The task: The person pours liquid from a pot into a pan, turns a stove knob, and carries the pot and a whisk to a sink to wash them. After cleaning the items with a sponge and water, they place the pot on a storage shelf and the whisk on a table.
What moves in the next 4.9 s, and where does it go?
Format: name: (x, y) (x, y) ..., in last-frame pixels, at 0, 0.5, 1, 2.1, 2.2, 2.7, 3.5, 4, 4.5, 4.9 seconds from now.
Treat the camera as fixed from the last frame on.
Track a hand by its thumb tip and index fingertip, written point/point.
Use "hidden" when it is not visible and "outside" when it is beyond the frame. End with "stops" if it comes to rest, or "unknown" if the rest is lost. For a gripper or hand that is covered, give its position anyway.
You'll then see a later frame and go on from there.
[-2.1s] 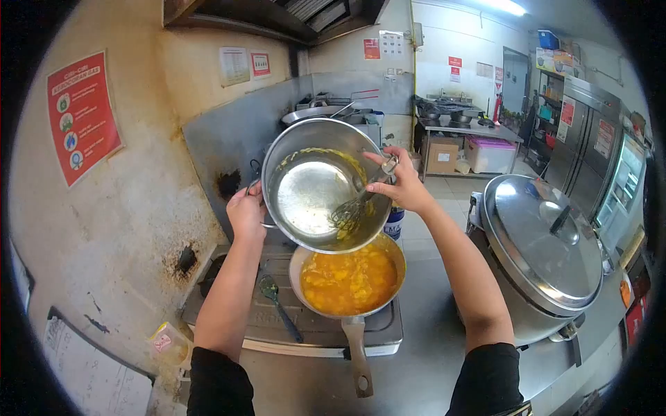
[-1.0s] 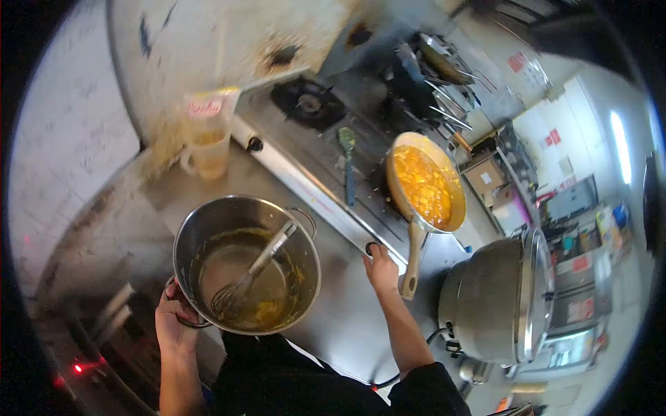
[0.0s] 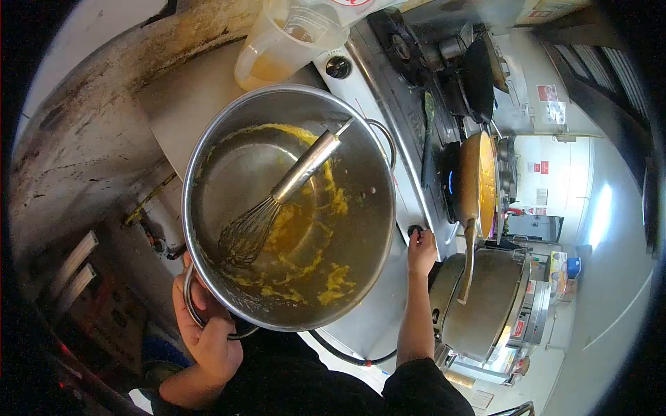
stainless steel pot: (289, 208) (287, 208) (285, 208) (284, 208) (284, 208) (283, 207) (269, 213) (270, 212) (290, 212) (277, 218)
left hand: (220, 325)/(193, 261) (225, 325)/(202, 296) (222, 323)/(191, 260) (227, 326)/(198, 297) (226, 329)/(198, 298) (225, 326)/(197, 297) (226, 322)/(201, 296) (223, 319)/(200, 296) (279, 346)/(209, 299) (285, 294)/(262, 320)

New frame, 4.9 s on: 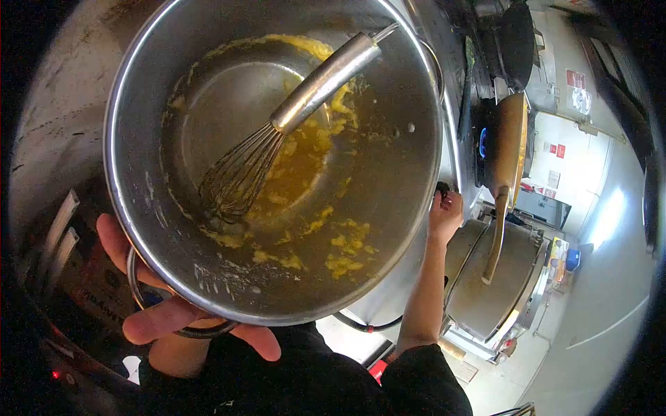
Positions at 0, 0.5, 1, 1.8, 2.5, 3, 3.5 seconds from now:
stainless steel pot: (273, 154) (275, 148) (273, 147) (402, 228) (562, 340) (509, 367) (438, 381)
metal whisk: (281, 125) (283, 122) (282, 122) (448, 158) (612, 239) (511, 365) (436, 382)
black stove knob: (442, 189) (442, 188) (443, 189) (443, 189) (455, 201) hidden hidden
left hand: (281, 272)/(237, 339) (253, 337)/(129, 345) (263, 356)/(127, 340) unknown
right hand: (439, 195)/(447, 196) (440, 194)/(447, 195) (440, 194)/(446, 195) (439, 194)/(446, 196) (384, 310)/(393, 304) (385, 379)/(388, 378) (365, 383)/(364, 382)

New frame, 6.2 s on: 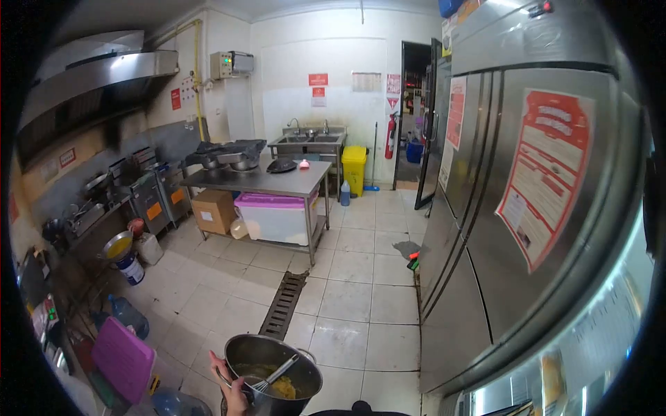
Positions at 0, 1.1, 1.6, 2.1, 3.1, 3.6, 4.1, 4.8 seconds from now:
stainless steel pot: hidden hidden (332, 144) (322, 136) (320, 125) (323, 140) (322, 153) (320, 153)
metal whisk: hidden hidden (332, 143) (323, 134) (320, 124) (321, 129) (321, 135) (320, 148)
chrome faucet lever: hidden hidden hidden (336, 113) (326, 129) stops

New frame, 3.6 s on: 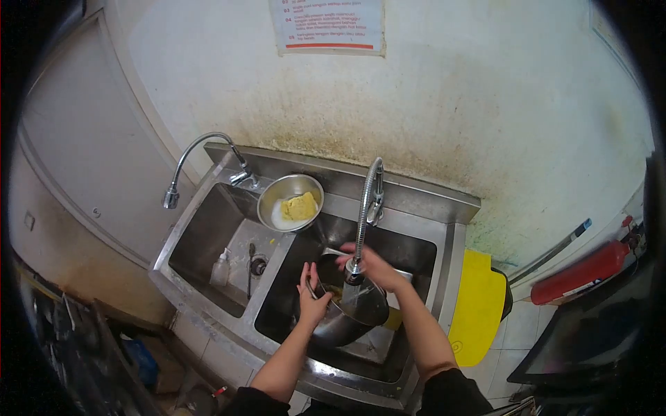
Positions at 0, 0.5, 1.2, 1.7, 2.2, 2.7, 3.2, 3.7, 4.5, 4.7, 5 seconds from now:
stainless steel pot: (346, 304) (341, 308) (332, 308) stops
metal whisk: (324, 312) (334, 303) (331, 307) (315, 319) (304, 335) (275, 329) (273, 318) (294, 323) (351, 317) (355, 309) (357, 308)
yellow sponge: (299, 207) (299, 207) (299, 207) (299, 207) (299, 207) (293, 206) hidden hidden (392, 269) (386, 295) (375, 263)
left hand: (330, 296)/(313, 265) (305, 306)/(300, 295) (348, 292)/(353, 294) (315, 313)/(329, 324) (324, 307)/(333, 314) (301, 316)/(313, 322) (296, 308)/(308, 317) (312, 315)/(320, 325) (347, 306)/(353, 328) (350, 303)/(352, 324) (354, 304)/(354, 325)
right hand: (358, 253)/(351, 242) (332, 266)/(332, 259) (342, 272)/(342, 266) (332, 267)/(331, 261) (307, 289)/(308, 287) (290, 221)/(289, 209) (281, 204)/(295, 202) (315, 280)/(321, 276) (381, 263)/(377, 271) (384, 278)/(375, 281) (384, 261)/(375, 256)

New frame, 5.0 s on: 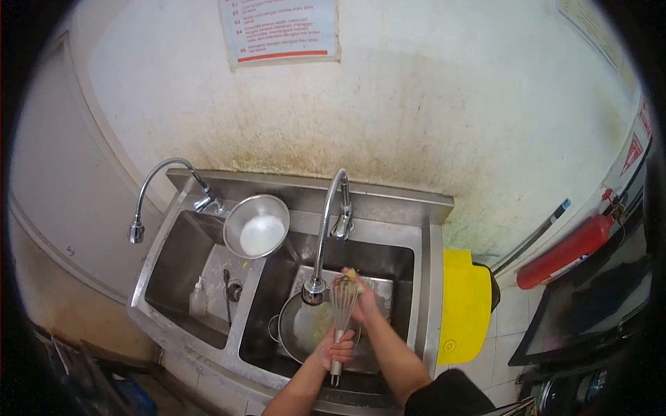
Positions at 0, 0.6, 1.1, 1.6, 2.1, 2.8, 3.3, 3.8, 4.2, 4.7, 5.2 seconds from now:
metal whisk: (339, 329) (343, 335) (337, 322) (337, 334) (345, 332) (335, 323) (330, 333) (314, 327) (298, 318) (293, 303) (308, 296)
yellow sponge: (352, 277) (358, 273) (340, 321) (353, 275) (364, 262) (341, 321) (343, 319) (331, 244) (263, 230) stops
left hand: (337, 322)/(340, 343) (337, 319)/(347, 338) (326, 309)/(345, 328) (331, 313)/(342, 340) (337, 315)/(353, 338) (323, 300)/(344, 299) (320, 300)/(326, 302) (315, 313)/(320, 318) (304, 320)/(305, 320) (299, 307)/(307, 306) (307, 298)/(315, 296)
right hand: (361, 273)/(351, 269) (341, 270)/(342, 276) (337, 306)/(334, 286) (336, 275)/(338, 278) (359, 265)/(354, 264) (332, 317)/(342, 297) (329, 321)/(330, 330) (338, 230)/(321, 234) (307, 296)/(307, 296) (292, 323)/(290, 320) (326, 284)/(318, 275)

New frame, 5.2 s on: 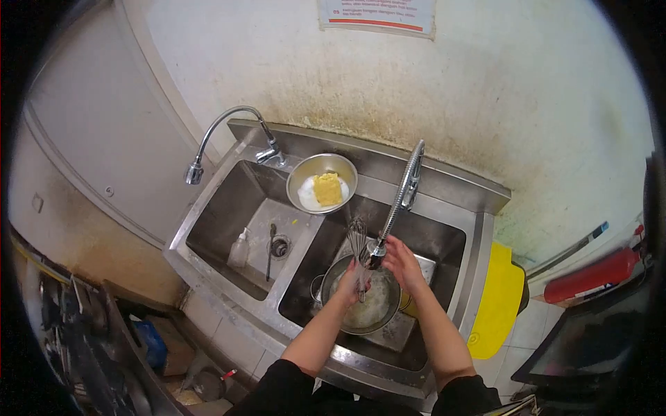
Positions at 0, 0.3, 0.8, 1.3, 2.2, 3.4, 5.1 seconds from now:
metal whisk: (360, 260) (358, 256) (356, 294) (348, 295) (360, 289) (353, 300) hidden
left hand: (359, 262)/(366, 261) (359, 261)/(359, 251) (343, 298)/(354, 294) (331, 319)/(330, 304) (358, 284)/(367, 287) (354, 294)/(366, 296) unknown
right hand: (387, 249)/(380, 239) (376, 269)/(378, 252) (376, 257)/(378, 238) (374, 262)/(375, 241) (365, 271)/(364, 249) (375, 256)/(377, 236) unknown

